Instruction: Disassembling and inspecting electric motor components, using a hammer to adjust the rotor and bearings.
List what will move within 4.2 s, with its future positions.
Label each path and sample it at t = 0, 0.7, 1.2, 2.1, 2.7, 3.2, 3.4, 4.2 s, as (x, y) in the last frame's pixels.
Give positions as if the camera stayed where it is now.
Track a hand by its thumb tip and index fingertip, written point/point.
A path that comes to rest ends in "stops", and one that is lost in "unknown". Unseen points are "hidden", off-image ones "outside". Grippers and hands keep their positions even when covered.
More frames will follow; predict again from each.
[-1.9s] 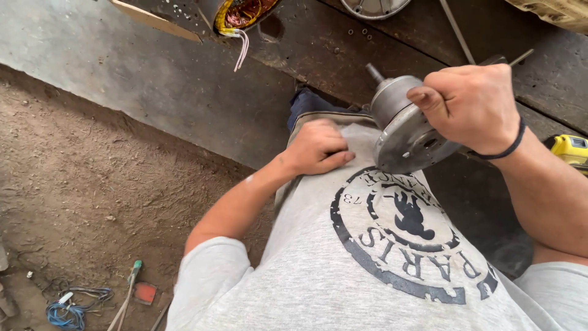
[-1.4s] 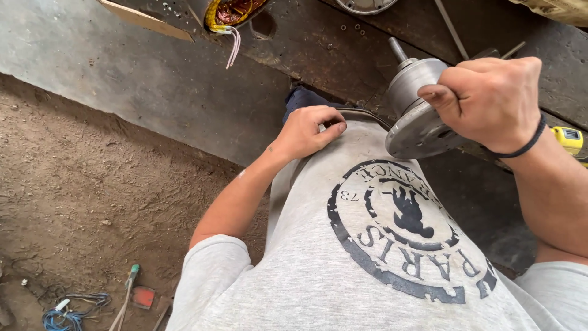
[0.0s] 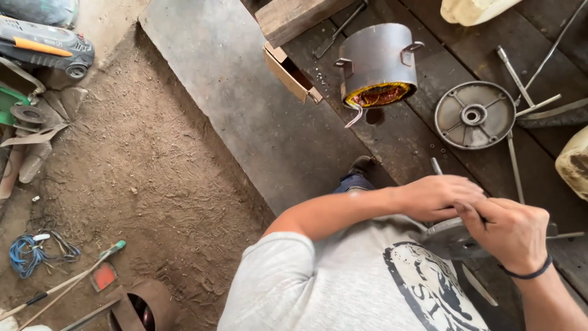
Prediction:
metal rotor with shaft and bearings: (447, 198) (482, 199) (449, 220) (420, 194) (430, 181) (429, 186) (424, 182) (430, 180)
round metal motor end cover: (464, 239) (471, 236) (512, 224) (452, 189) (460, 169) (460, 171) (455, 169) (463, 163)
hammer with yellow handle: (551, 217) (551, 217) (551, 217) (539, 272) (468, 253) (495, 275) (479, 256) (495, 245)
left hand: (467, 212)/(476, 208) (418, 196)/(418, 196) (403, 217)/(426, 205) (399, 214)/(399, 200) (405, 216)/(403, 206) (401, 219)/(399, 207) (399, 217)/(399, 205) (405, 216)/(405, 206)
right hand: (459, 202)/(480, 220) (465, 214)/(514, 238) (435, 247)/(478, 254) (510, 250)/(539, 251) (452, 259)/(466, 249) (478, 266)/(499, 280) (467, 259)/(480, 263) (479, 252)/(490, 261)

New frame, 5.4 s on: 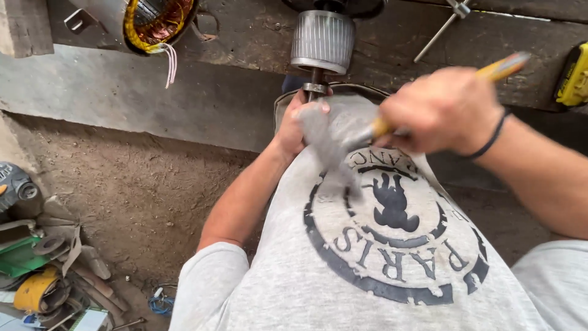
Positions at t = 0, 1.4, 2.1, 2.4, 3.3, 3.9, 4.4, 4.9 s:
metal rotor with shaft and bearings: (322, 41) (315, 41) (299, 41) (311, 46) (328, 56) (320, 45) (328, 53) (331, 58)
hammer with yellow handle: (390, 121) (445, 59) (450, 85) (409, 109) (449, 104) (446, 101) (448, 86) (457, 68)
left hand: (327, 109)/(329, 96) (328, 114)/(333, 98) (318, 106)/(323, 87) (326, 110)/(317, 114) (335, 123)/(340, 105) (330, 122)/(337, 103) (333, 125)/(342, 105) (332, 129)/(340, 111)
right hand: (381, 116)/(409, 103) (422, 72)/(465, 74) (429, 82)/(472, 87) (385, 124)/(423, 101) (427, 103)/(472, 96) (424, 107)/(468, 105) (428, 88)/(467, 90) (433, 97)/(470, 87)

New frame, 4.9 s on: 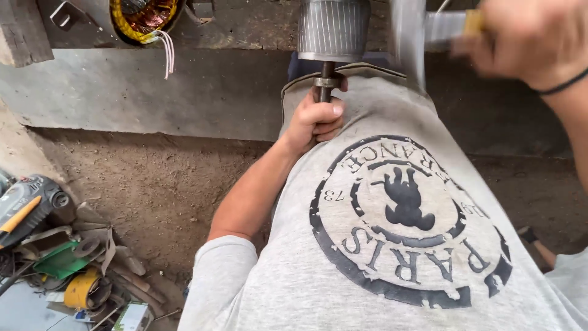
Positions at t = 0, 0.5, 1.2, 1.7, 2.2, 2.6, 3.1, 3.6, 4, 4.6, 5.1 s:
metal rotor with shaft and bearings: (333, 29) (333, 19) (340, 21) (343, 24) (341, 21) (349, 29) (363, 48) (394, 52) (378, 39) outside outside
hammer with yellow handle: (478, 24) (474, 93) (476, 13) (477, 76) (467, 98) (486, 48) (478, 3) outside stops
left hand: (340, 108)/(348, 87) (342, 105)/(349, 83) (345, 107)/(349, 86) (345, 109)/(351, 88) (344, 104)/(350, 86) (350, 112)/(355, 91) (350, 119)/(348, 97) (360, 116)/(358, 92) (360, 104)/(352, 69) (373, 47)/(357, 38) outside
right hand: (451, 61)/(494, 45) (446, 96)/(484, 63) (450, 29)/(508, 23) (450, 89)/(490, 51) (438, 115)/(475, 70) (459, 56)/(488, 43) (454, 10)/(486, 2) outside outside/(419, 14) (372, 50)/(376, 53) (373, 56)/(379, 58)

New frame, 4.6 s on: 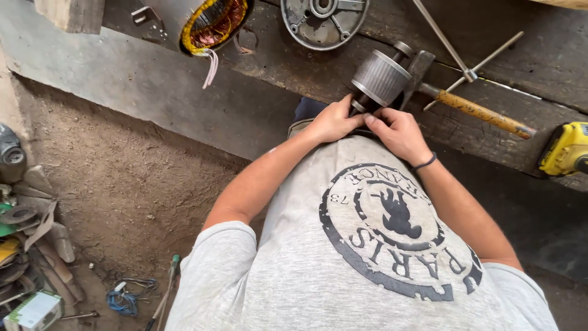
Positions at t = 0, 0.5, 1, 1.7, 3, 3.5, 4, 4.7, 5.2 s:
round metal motor end cover: (323, 13) (320, 13) (341, 24) (397, 150) (416, 149) (397, 141) (391, 145) (391, 135) (397, 129)
left hand: (369, 115)/(359, 104) (294, 14)/outside (307, 22)/(313, 17) (327, 119)/(357, 143) (366, 117)/(376, 110) (357, 118)/(357, 82) (368, 152)/(350, 72) (362, 139)/(349, 71) (364, 137)/(357, 77)
right hand: (368, 117)/(371, 120) (368, 122)/(372, 124) (365, 121)/(367, 121) (453, 244)/(472, 117) (486, 200)/(416, 137) (436, 157)/(385, 165) (410, 154)/(389, 174) (434, 158)/(409, 160) (476, 177)/(406, 160)

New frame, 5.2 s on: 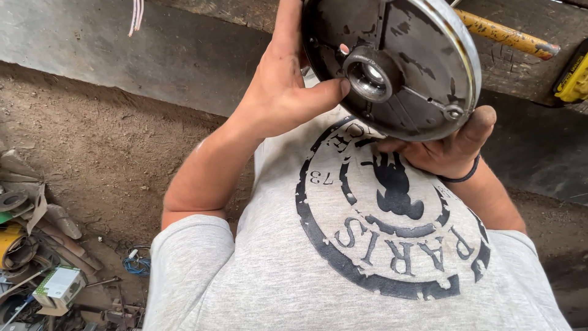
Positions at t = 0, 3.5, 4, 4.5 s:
round metal motor end cover: (388, 63) outside outside outside
right hand: (487, 115)/(400, 102) outside unknown

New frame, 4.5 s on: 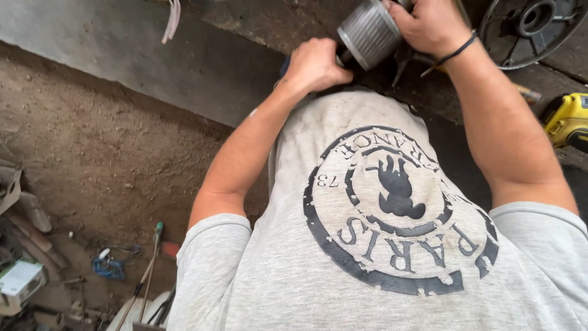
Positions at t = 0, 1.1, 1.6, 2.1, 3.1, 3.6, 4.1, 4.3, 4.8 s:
metal rotor with shaft and bearings: (371, 33) (348, 87) (352, 85) (333, 76) (332, 77) (346, 70) (353, 80) (362, 95) (361, 117)
left hand: (350, 78)/(333, 65) (372, 133)/(397, 73) (393, 140)/(380, 111) (374, 120)/(359, 87) (380, 132)/(356, 97) (395, 127)/(367, 94) (399, 135)/(371, 102) (412, 154)/(384, 120) (413, 167)/(387, 135)
right hand: (387, 2)/(401, 9) (370, 41)/(360, 37) outside (471, 112)/(376, 86) (462, 145)/(392, 124) (458, 111)/(404, 100) (410, 74)/(383, 66) (398, 54)/(356, 60) (399, 63)/(332, 52)

